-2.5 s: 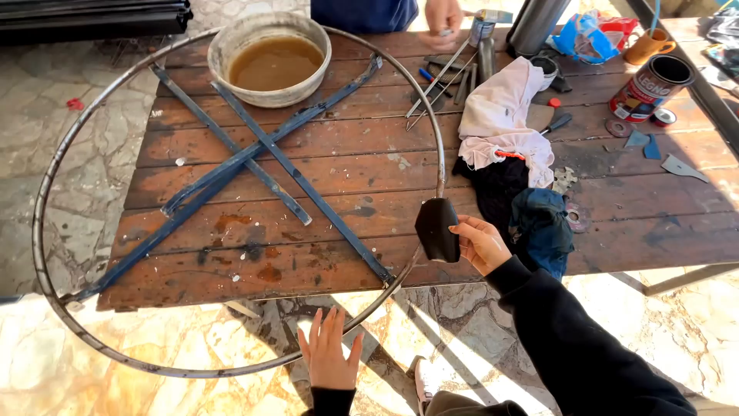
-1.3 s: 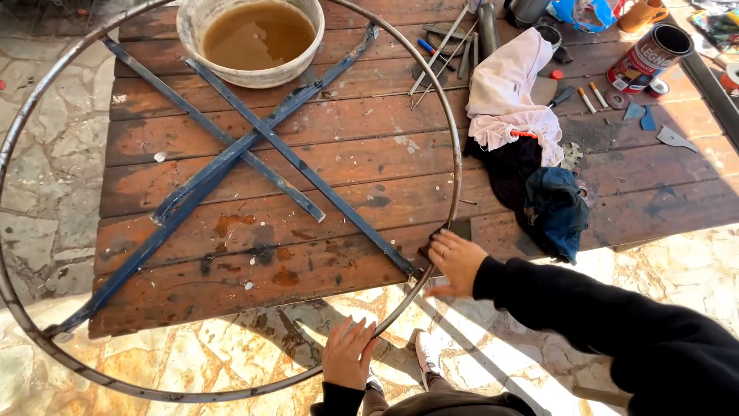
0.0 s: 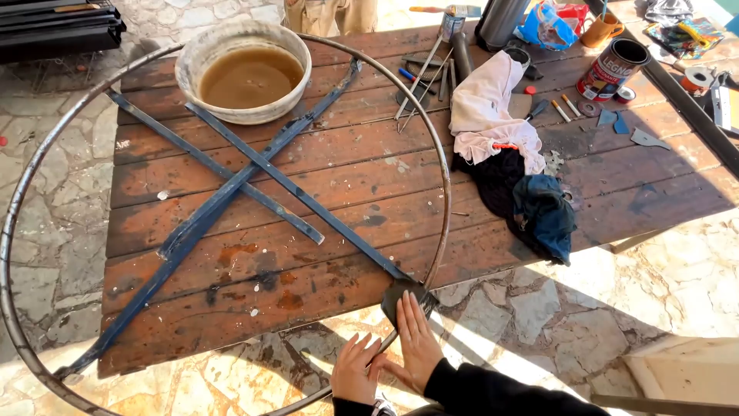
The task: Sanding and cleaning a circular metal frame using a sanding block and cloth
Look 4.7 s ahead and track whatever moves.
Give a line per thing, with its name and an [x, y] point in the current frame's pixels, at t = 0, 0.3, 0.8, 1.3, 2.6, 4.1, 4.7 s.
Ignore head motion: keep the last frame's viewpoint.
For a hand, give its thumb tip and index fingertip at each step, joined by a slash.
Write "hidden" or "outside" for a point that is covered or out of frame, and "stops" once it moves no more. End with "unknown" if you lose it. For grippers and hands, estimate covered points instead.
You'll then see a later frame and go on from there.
dark sanding block: [409, 302] [407, 300] [426, 305] [407, 327] [414, 306] [443, 230] [437, 266]
left hand: [382, 354]/[380, 340] [376, 355]/[377, 340] [383, 358]/[381, 343] [387, 355]/[385, 341] [384, 361]/[383, 346] [349, 328]/[343, 329] [339, 327]/[334, 333]
right hand: [378, 361]/[398, 304] [379, 348]/[401, 299] [438, 286]/[427, 281] [411, 314]/[424, 309] [391, 323]/[422, 285] [435, 274]/[431, 219] [446, 326]/[421, 265]

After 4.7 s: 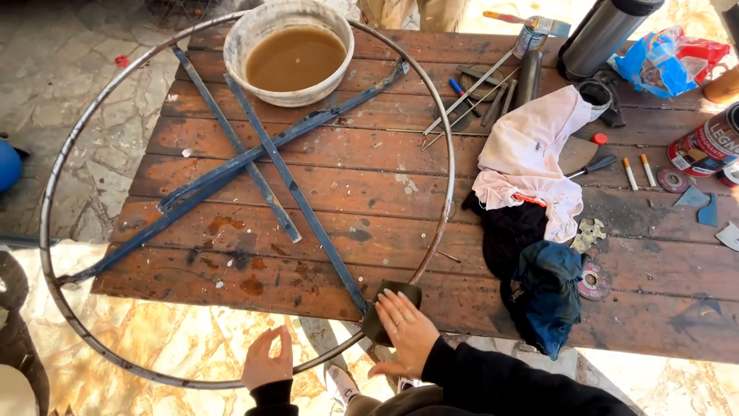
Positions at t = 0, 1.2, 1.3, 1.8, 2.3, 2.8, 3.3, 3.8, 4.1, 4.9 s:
dark sanding block: [390, 311] hidden hidden hidden [395, 306] [417, 291] [386, 322] [444, 250] [427, 258] [419, 286]
right hand: [369, 377]/[378, 303] [371, 301]/[418, 303] [375, 293]/[418, 297] [376, 298]/[422, 302] [364, 328]/[386, 326] [408, 335]/[401, 291] [375, 356]/[365, 326] [424, 277]/[425, 243] [396, 290]/[415, 243] [388, 338]/[402, 278]

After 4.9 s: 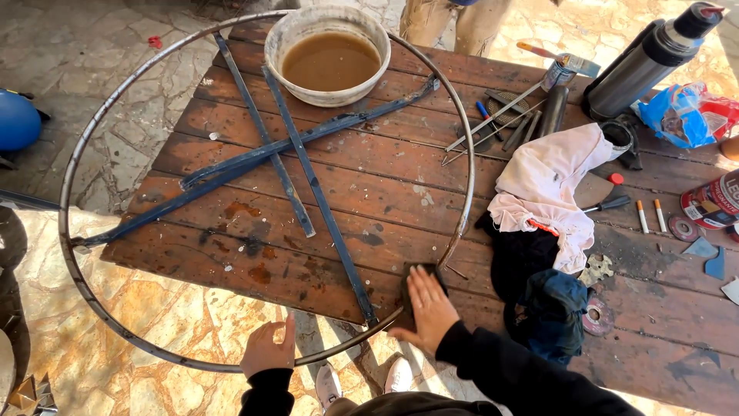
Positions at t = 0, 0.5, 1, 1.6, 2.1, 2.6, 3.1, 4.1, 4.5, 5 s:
dark sanding block: [424, 288] [450, 259] [448, 256] [419, 265] [415, 299] [429, 286] [402, 308] [408, 299] [436, 256] [422, 277]
right hand: [386, 335]/[408, 278] [416, 304]/[437, 253] [407, 295]/[440, 250] [382, 276]/[419, 249] [439, 277]/[423, 293] [474, 272]/[425, 267] [446, 278]/[399, 283] [424, 269]/[408, 271] [416, 247]/[451, 250] [385, 283]/[430, 260]

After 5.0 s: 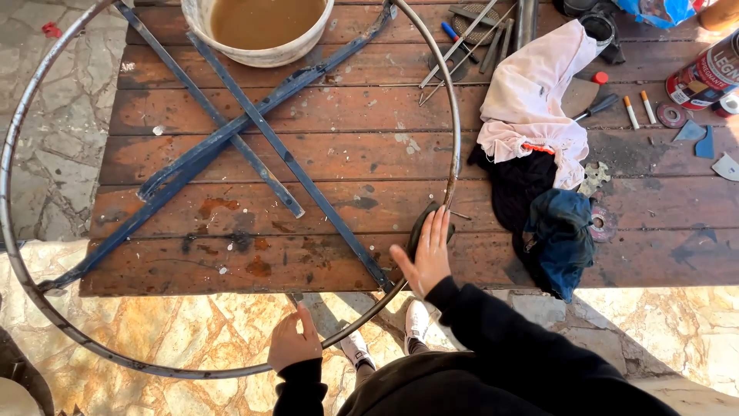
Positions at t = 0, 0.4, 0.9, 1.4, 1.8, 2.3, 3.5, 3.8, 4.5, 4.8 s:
dark sanding block: [430, 232] [427, 244] [452, 210] [426, 239] [449, 224] [446, 206] [457, 215] [444, 213] [443, 233] [440, 233]
right hand: [394, 247]/[434, 212] [383, 269]/[415, 225] [410, 232]/[438, 189] [385, 259]/[417, 220] [488, 196]/[441, 200] [487, 177]/[440, 183] [501, 175]/[447, 197] [482, 174]/[431, 195] [469, 193]/[436, 211] [458, 199]/[432, 212]

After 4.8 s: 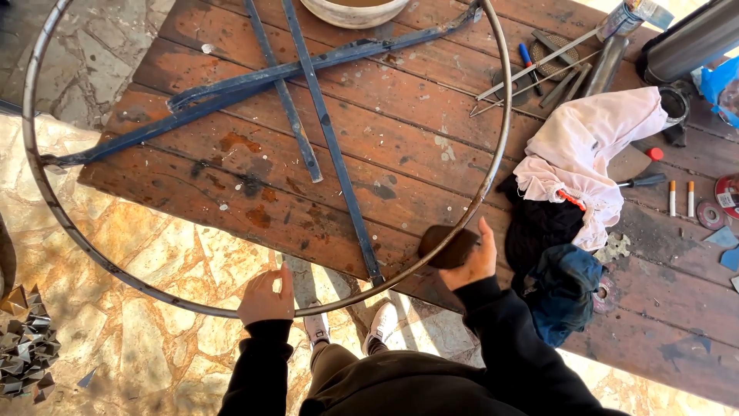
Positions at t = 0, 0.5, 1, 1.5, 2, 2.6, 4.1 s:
dark sanding block: [448, 246] [459, 236] [454, 233] [444, 228] [452, 238] [408, 282] [416, 268]
right hand: [479, 219]/[447, 223] [473, 211]/[469, 217] [435, 224]/[473, 221] [416, 231]/[465, 213] [402, 273]/[441, 227] [371, 321]/[391, 266] [454, 246]/[418, 247]

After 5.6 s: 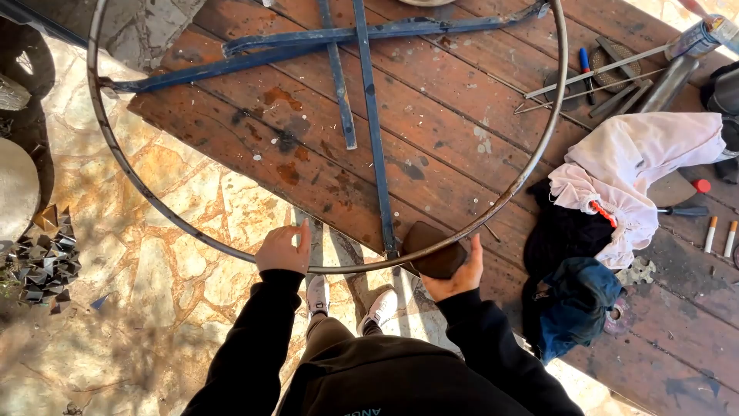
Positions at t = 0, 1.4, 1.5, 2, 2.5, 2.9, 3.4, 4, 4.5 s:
dark sanding block: [433, 250] [509, 207] [497, 218] [464, 232] [482, 213] [500, 202] [505, 201] [496, 211] [454, 236]
left hand: [308, 226]/[300, 235] [307, 221]/[300, 231] [307, 222]/[302, 232] [307, 220]/[301, 229] [304, 216]/[301, 226] [307, 222]/[303, 232] [309, 224]/[305, 231] [316, 228]/[311, 235] [324, 235]/[310, 252]
right hand: [474, 234]/[437, 229] [560, 193]/[523, 187] [541, 199]/[504, 198] [414, 257]/[455, 217] [439, 249]/[468, 202] [456, 229]/[490, 190] [466, 225]/[494, 191] [451, 233]/[493, 202] [415, 268]/[444, 230]

